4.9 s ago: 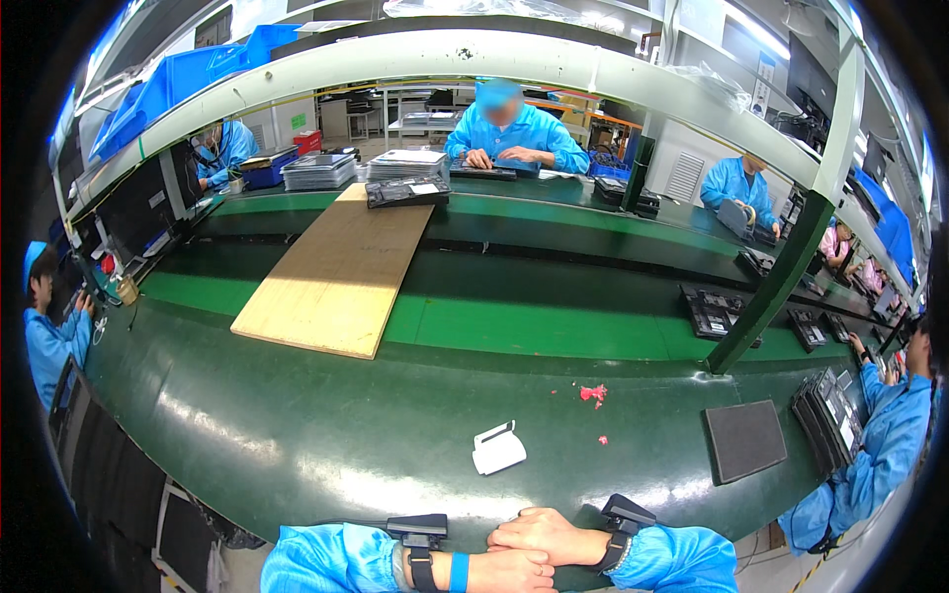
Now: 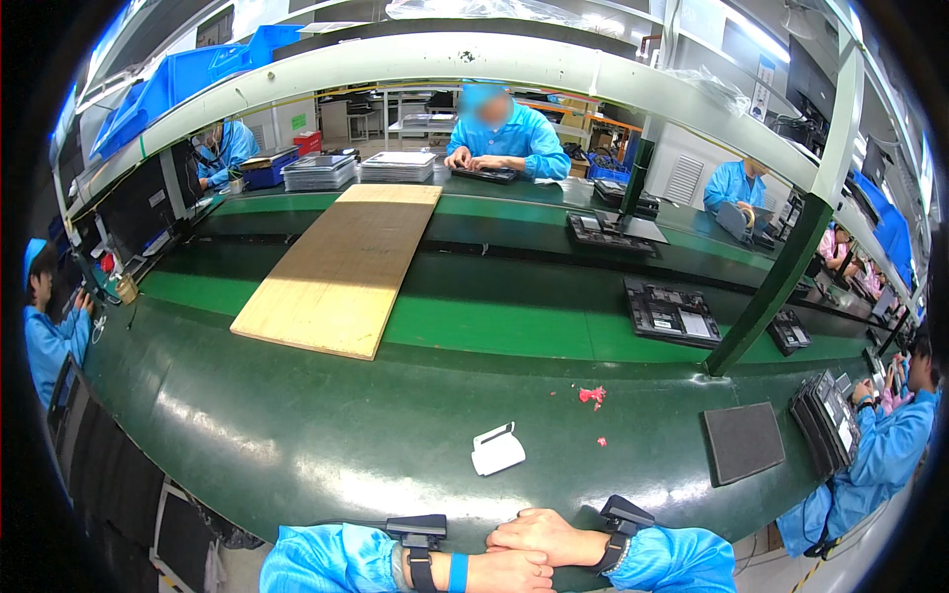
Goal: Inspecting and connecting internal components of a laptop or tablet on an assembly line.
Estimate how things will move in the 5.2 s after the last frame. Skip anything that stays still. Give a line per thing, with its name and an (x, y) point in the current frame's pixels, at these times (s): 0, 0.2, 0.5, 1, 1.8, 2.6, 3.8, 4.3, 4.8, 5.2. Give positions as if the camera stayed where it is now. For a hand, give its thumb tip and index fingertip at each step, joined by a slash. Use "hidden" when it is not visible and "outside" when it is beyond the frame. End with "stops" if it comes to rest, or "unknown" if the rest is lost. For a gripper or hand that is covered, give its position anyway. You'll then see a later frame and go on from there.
white backing sheet with black tape strips: (497, 451) (497, 451) (497, 451) (497, 451) (527, 343) (421, 539) (485, 509) (485, 517) (485, 515) (484, 509)
open tablet with exposed battery and board: (672, 314) (672, 314) (672, 314) (672, 314) (645, 317) (522, 436) (513, 474) stops
black tweezers: hidden hidden hidden (544, 518) hidden (638, 449) (571, 419) (565, 415) (648, 399) (638, 401)
left hand: outside outside outside (470, 442)/(462, 430) (541, 326)/(546, 329) (431, 513)/(432, 513) (512, 475)/(512, 470) (511, 481)/(510, 476) (508, 482)/(509, 477) (508, 479)/(505, 469)
right hand: (509, 558)/(495, 548) (509, 558)/(495, 547) (507, 555)/(494, 543) (522, 515)/(525, 510) (692, 324)/(694, 326) (617, 442)/(616, 435) (556, 424)/(556, 415) (549, 418)/(549, 414) (638, 394)/(636, 394) (626, 402)/(629, 394)

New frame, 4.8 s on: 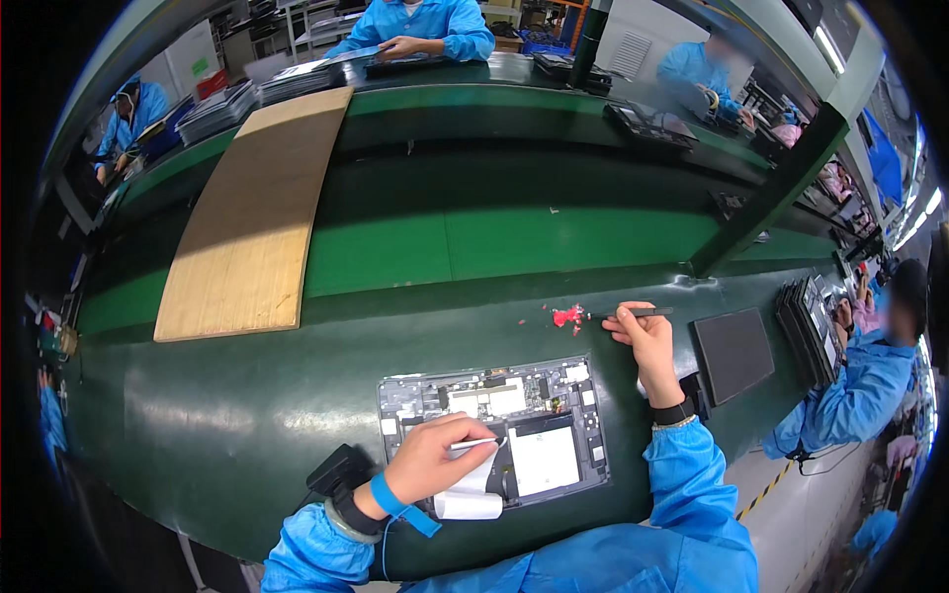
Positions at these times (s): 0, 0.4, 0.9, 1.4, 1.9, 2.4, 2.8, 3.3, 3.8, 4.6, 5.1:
white backing sheet with black tape strips: (472, 486) (469, 478) (468, 486) (471, 490) (457, 495) (462, 499) (456, 503) (457, 508) (456, 513) (467, 502) (462, 517)
black tweezers: (633, 313) (623, 317) (618, 315) (582, 403) (558, 422) (559, 424) (577, 408) (560, 413) (561, 417) (575, 427) (632, 368)
left hand: (489, 449)/(488, 440) (488, 443)/(482, 431) (494, 444)/(490, 432) (493, 441)/(491, 427) (492, 446)/(488, 435) (493, 450)/(491, 441) (489, 455)/(490, 445) (490, 459)/(493, 449) (492, 457)/(490, 449) (503, 457)/(500, 450) (513, 472)/(511, 465)
right hand: (622, 308)/(618, 305) (610, 320)/(612, 309) (605, 315)/(605, 308) (573, 409)/(573, 390) (539, 438)/(533, 420) (539, 441)/(532, 426) (559, 422)/(559, 404) (539, 419)/(547, 409) (541, 421)/(547, 412) (559, 441)/(555, 423) (610, 375)/(607, 368)

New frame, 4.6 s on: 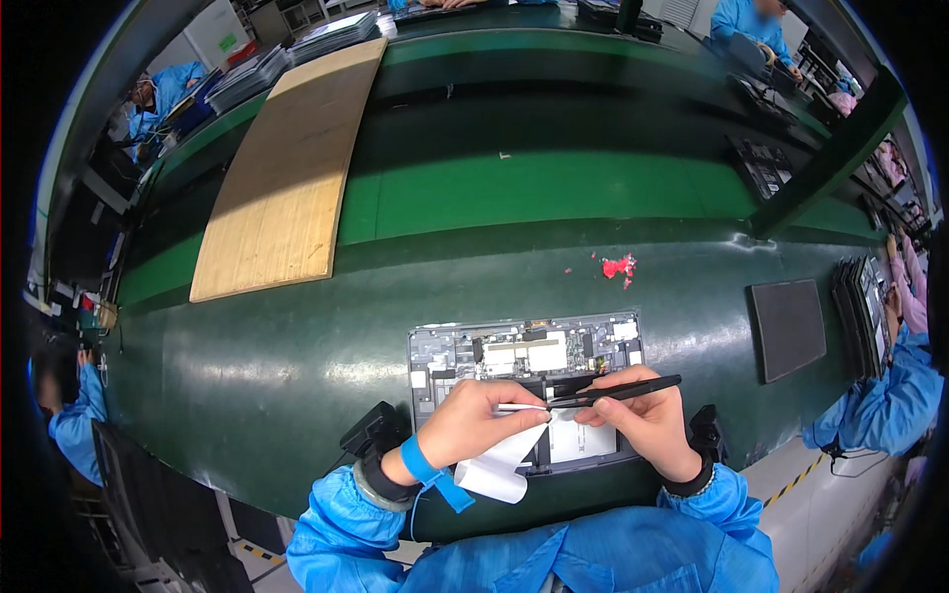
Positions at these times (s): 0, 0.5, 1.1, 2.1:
white backing sheet with black tape strips: (497, 464) (489, 479) (517, 444) (528, 461)
black tweezers: (618, 391) (685, 331) (648, 294) (579, 402)
left hand: (539, 418)/(537, 410) (547, 436)/(547, 428) (578, 386)/(574, 381) (533, 415)/(529, 405)
right hand: (600, 406)/(598, 385) (661, 337)/(658, 327) (633, 307)/(633, 304) (552, 415)/(557, 388)

